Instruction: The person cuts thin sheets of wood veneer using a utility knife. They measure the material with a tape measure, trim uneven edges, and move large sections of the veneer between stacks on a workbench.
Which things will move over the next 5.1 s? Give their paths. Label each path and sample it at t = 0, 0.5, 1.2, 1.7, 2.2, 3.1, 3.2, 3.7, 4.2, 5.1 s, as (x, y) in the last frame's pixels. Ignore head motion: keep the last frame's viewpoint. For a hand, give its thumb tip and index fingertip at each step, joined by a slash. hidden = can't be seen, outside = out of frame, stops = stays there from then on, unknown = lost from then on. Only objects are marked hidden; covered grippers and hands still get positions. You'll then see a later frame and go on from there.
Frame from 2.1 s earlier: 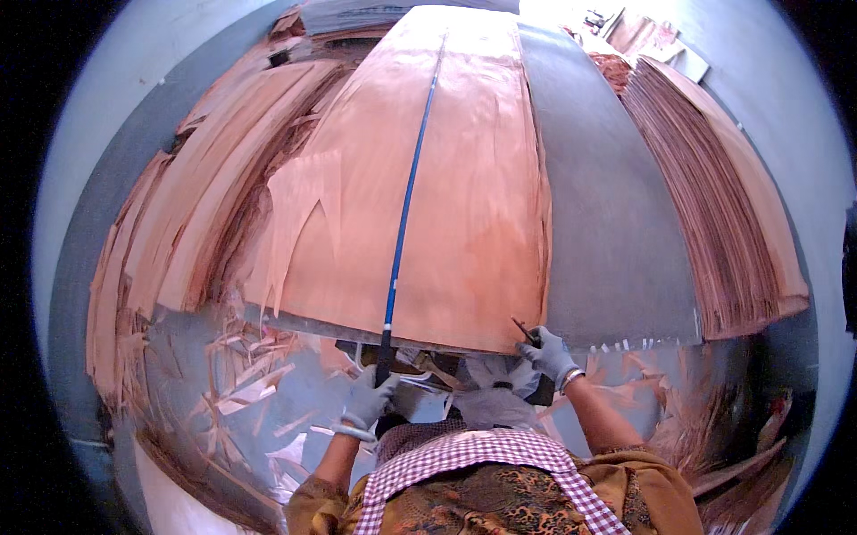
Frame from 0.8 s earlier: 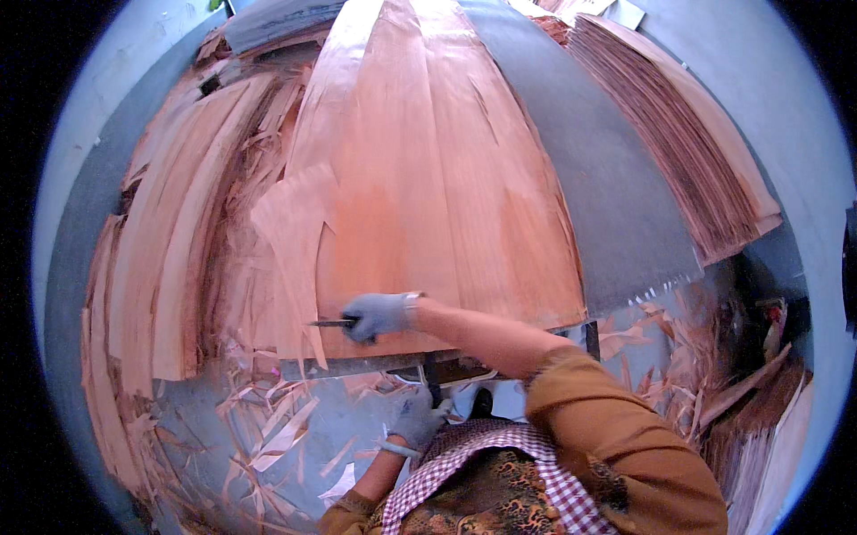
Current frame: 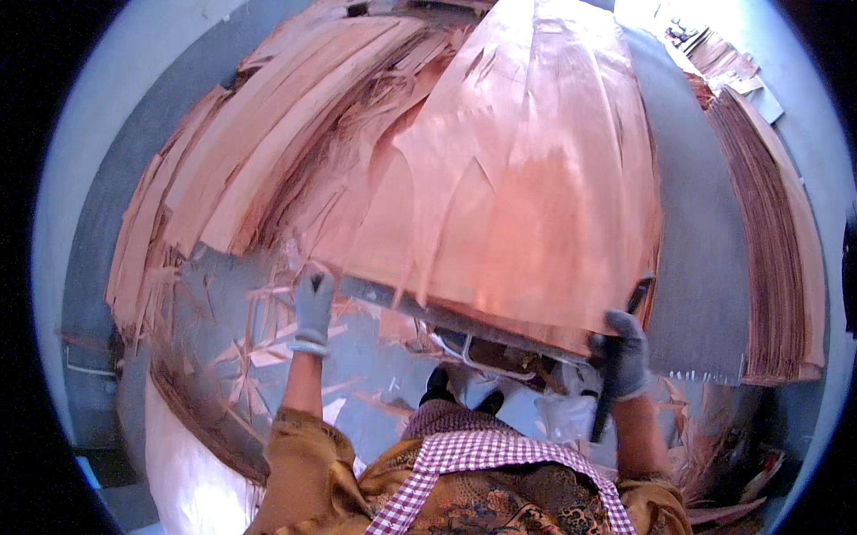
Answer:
long blue pole: (605, 395) (723, 395) (679, 437) (668, 390) (738, 257) (653, 145) stops
black utility knife: (639, 297) (754, 318) (722, 386) (688, 418) (712, 430) (644, 426) (641, 468) (650, 525) (731, 467) (785, 329)
large cracked veneer sheet: (489, 147) (574, 122) (619, 181) (601, 169) (644, 166) (635, 185) stops
forked veneer offcut: (449, 154) (449, 154) (449, 154) (449, 154) (449, 154) (449, 154) (449, 154) (604, 226) (646, 226) (681, 252)
white tape strip: hidden hidden hidden hidden hidden hidden hidden outside (730, 462) (787, 329)
left hand: (336, 284)/(325, 274) (405, 300)/(403, 274) (486, 359)/(500, 339) (518, 328)/(530, 299) (520, 324)/(528, 297) (508, 321)/(523, 298) (514, 322)/(528, 301) (622, 297)/(605, 285) (678, 287)/(673, 288) (722, 324)/(720, 317)
right hand: (615, 318)/(610, 321) (740, 334)/(738, 329) (710, 393)/(708, 393) (681, 428)/(677, 430) (706, 436)/(707, 437) (639, 441)/(630, 432) (636, 478)/(627, 473) (645, 534)/(640, 529) (726, 471)/(723, 468) (783, 333)/(781, 332)

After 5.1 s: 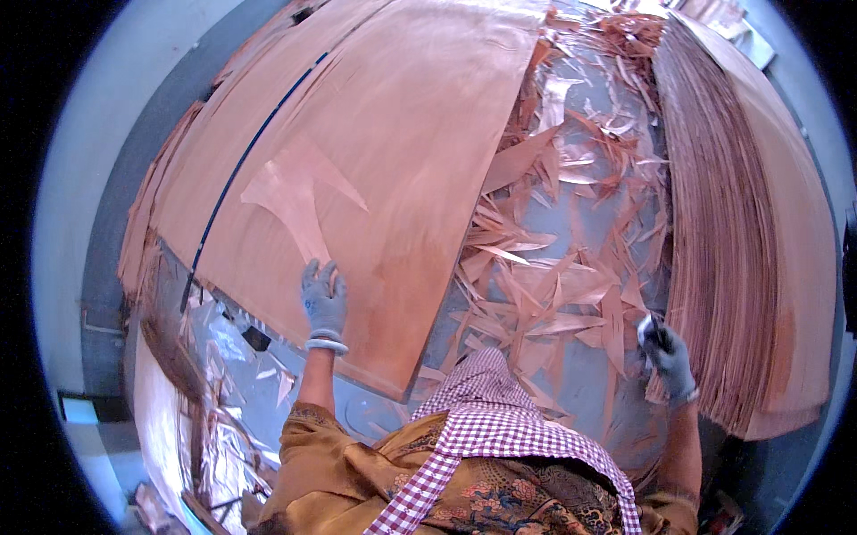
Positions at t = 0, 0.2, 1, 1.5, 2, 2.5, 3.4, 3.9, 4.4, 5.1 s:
black utility knife: (657, 330) (611, 211) (485, 130) (474, 90) (525, 67) (502, 28) (506, 43) (578, 62) (539, 60) (480, 77)
large cracked veneer sheet: (362, 120) (362, 120) (362, 120) (362, 120) (377, 101) (370, 100) (358, 121) (419, 129) (411, 126) (397, 141)
forked veneer offcut: (295, 190) (289, 191) (289, 191) (289, 191) (289, 191) (289, 191) (289, 191) (289, 191) (367, 247) (380, 245)
white tape strip: (644, 329) (596, 199) (478, 124) (462, 116) (462, 116) (462, 116) (462, 116) (462, 116) (462, 116) hidden
left hand: (338, 277)/(331, 265) (394, 253)/(389, 243) (484, 149)/(472, 130) (493, 104)/(479, 88) (504, 119)/(497, 112) (395, 102)/(391, 109) (435, 169)/(425, 151) (566, 178)/(543, 164) (460, 166)/(439, 165) (443, 183)/(412, 189)
right hand: (647, 338)/(644, 335) (606, 218)/(601, 214) (492, 139)/(496, 138) (483, 96)/(484, 95) (533, 73)/(519, 68) (498, 37)/(494, 35) (502, 54)/(498, 53) (576, 71)/(572, 72) (547, 71)/(539, 75) (492, 85)/(487, 91)

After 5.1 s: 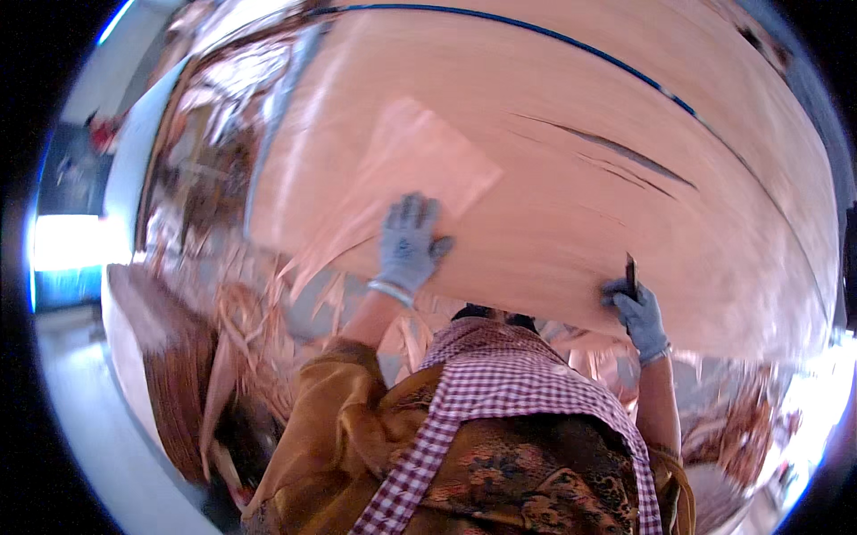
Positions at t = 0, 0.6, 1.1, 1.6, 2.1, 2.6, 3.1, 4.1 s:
black utility knife: (631, 278) (569, 204) (539, 210) (579, 271) (681, 455) (583, 494) (629, 404) (631, 431)
large cracked veneer sheet: (576, 160) (593, 147) stops
forked veneer offcut: (408, 174) (467, 213) (459, 209) (490, 221) (702, 413) (615, 476) hidden hidden
long tapered veneer strip: hidden hidden hidden hidden hidden (609, 326) (609, 326) (631, 393)
left hand: (448, 241)/(433, 204) (413, 272)/(388, 245) (483, 297)/(468, 245) (483, 286)/(487, 273) (635, 360)/(651, 354) (706, 327)/(721, 320) (721, 316)/(735, 282) (719, 310)/(738, 298)
right hand: (614, 297)/(608, 288) (553, 226)/(569, 213) (524, 234)/(527, 237) (564, 297)/(576, 246) (672, 451)/(681, 446) (576, 496)/(587, 491) (634, 411)/(638, 406) (625, 435)/(625, 431)

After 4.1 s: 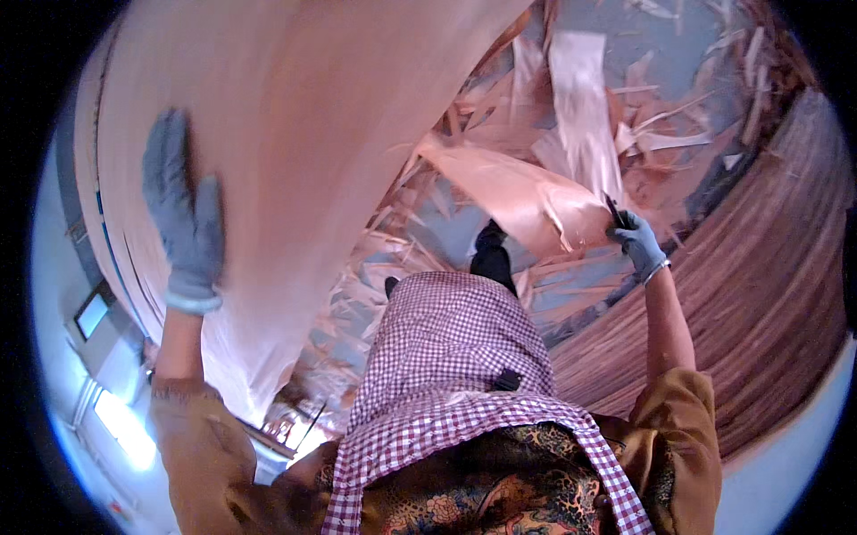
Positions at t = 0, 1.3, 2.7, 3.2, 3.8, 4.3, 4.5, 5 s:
black utility knife: (617, 215) (204, 250) hidden (161, 270) (114, 226) (157, 309) (182, 347) (369, 461)
long tapered veneer strip: (529, 198) (156, 249) (132, 260) (183, 274) (194, 299) (214, 145) (234, 181) (281, 165)
left hand: (208, 174)/(179, 121) (202, 359)/(202, 341) (174, 423)/(170, 412) (200, 347)/(201, 339) (205, 340)/(207, 337) (181, 353)/(188, 345) (152, 359)/(160, 351) (349, 446)/(346, 427)
right hand: (610, 231)/(609, 222) (207, 234)/(185, 239) (60, 228)/(63, 189) (169, 294)/(166, 262) (124, 246)/(124, 214) (162, 315)/(160, 301) (189, 370)/(183, 339) (340, 489)/(335, 430)

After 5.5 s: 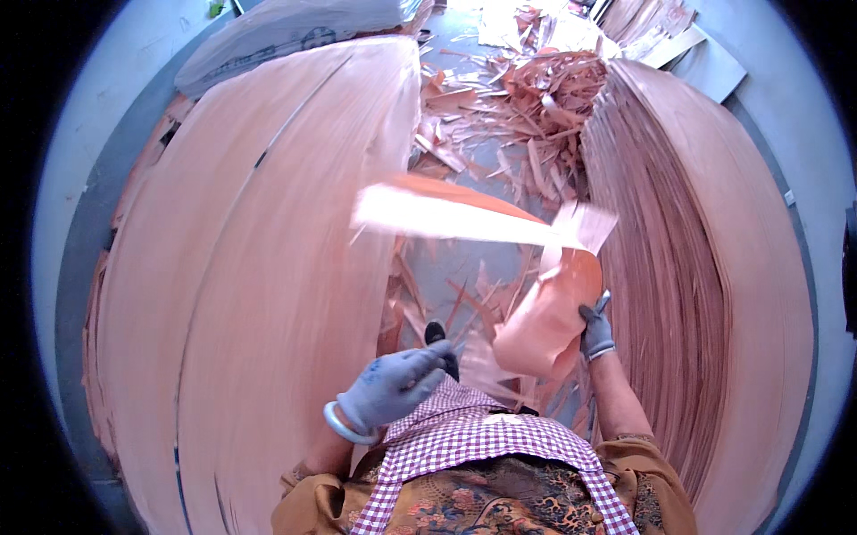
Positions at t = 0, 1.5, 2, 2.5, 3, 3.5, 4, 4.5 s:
black utility knife: (601, 305) (527, 74) (395, 55) (454, 97) (428, 99) (412, 130) (406, 123) (415, 41)
long tapered veneer strip: (556, 288) (517, 99) (414, 106) (337, 101) hidden hidden hidden hidden
wide notched veneer strip: hidden (342, 79) (342, 79) (342, 79) (342, 79) (342, 79) (379, 89) (407, 48)
broad veneer scrap: hidden hidden (420, 75) (420, 75) (417, 92) (418, 95) (418, 95) hidden
left hand: (440, 378)/(446, 347) (389, 52)/(383, 54) (379, 47)/(365, 45) (369, 60)/(350, 62) (365, 46)/(353, 52) (362, 49)/(348, 54) (372, 51)/(355, 51) (371, 53)/(358, 51)
right hand: (580, 306)/(581, 297) (526, 80)/(523, 79) (399, 56)/(391, 56) (456, 97)/(457, 99) (428, 97)/(426, 99) (416, 127)/(414, 131) (410, 124)/(410, 125) (421, 43)/(415, 47)

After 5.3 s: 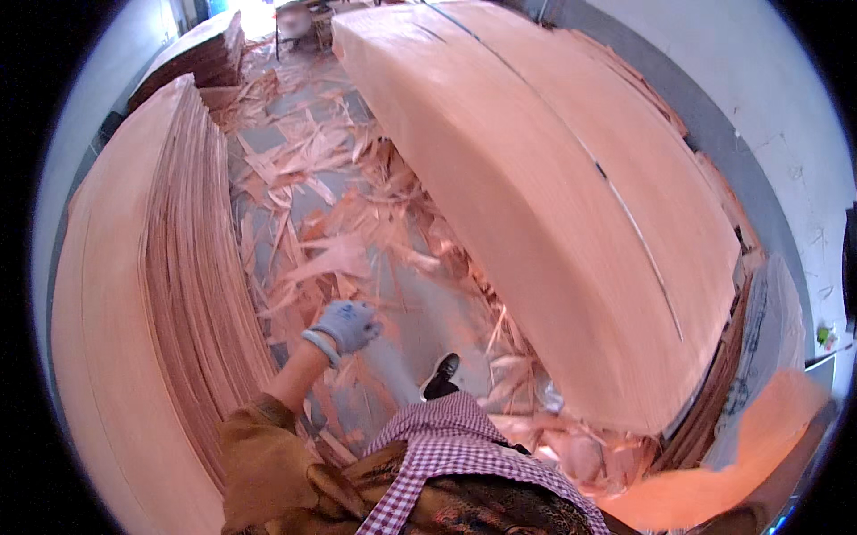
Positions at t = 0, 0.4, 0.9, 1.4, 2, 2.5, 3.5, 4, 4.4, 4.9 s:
black utility knife: (617, 264) (531, 102) (491, 131) (556, 75) (416, 26) (393, 54) (417, 61) (418, 49) (412, 48) (462, 28)
wide notched veneer strip: (737, 461) (585, 89) (537, 99) (538, 139) (455, 38) (402, 33) (412, 25) (411, 30) (413, 36) (449, 37)
left hand: (378, 329)/(368, 319) (302, 282)/(298, 271) (261, 249)/(262, 255) (294, 117)/(295, 123) (349, 46)/(353, 48) (379, 32)/(382, 39) (379, 24)/(380, 26) (383, 24)/(385, 26) (388, 23)/(388, 25) (410, 14)/(412, 13)
right hand: (797, 315)/(798, 305) (550, 101)/(534, 89) (498, 136)/(488, 129) (567, 58)/(570, 71) (422, 26)/(419, 23) (397, 55)/(398, 51) (405, 63)/(420, 60) (408, 52)/(424, 46) (412, 49)/(417, 48) (466, 25)/(470, 22)

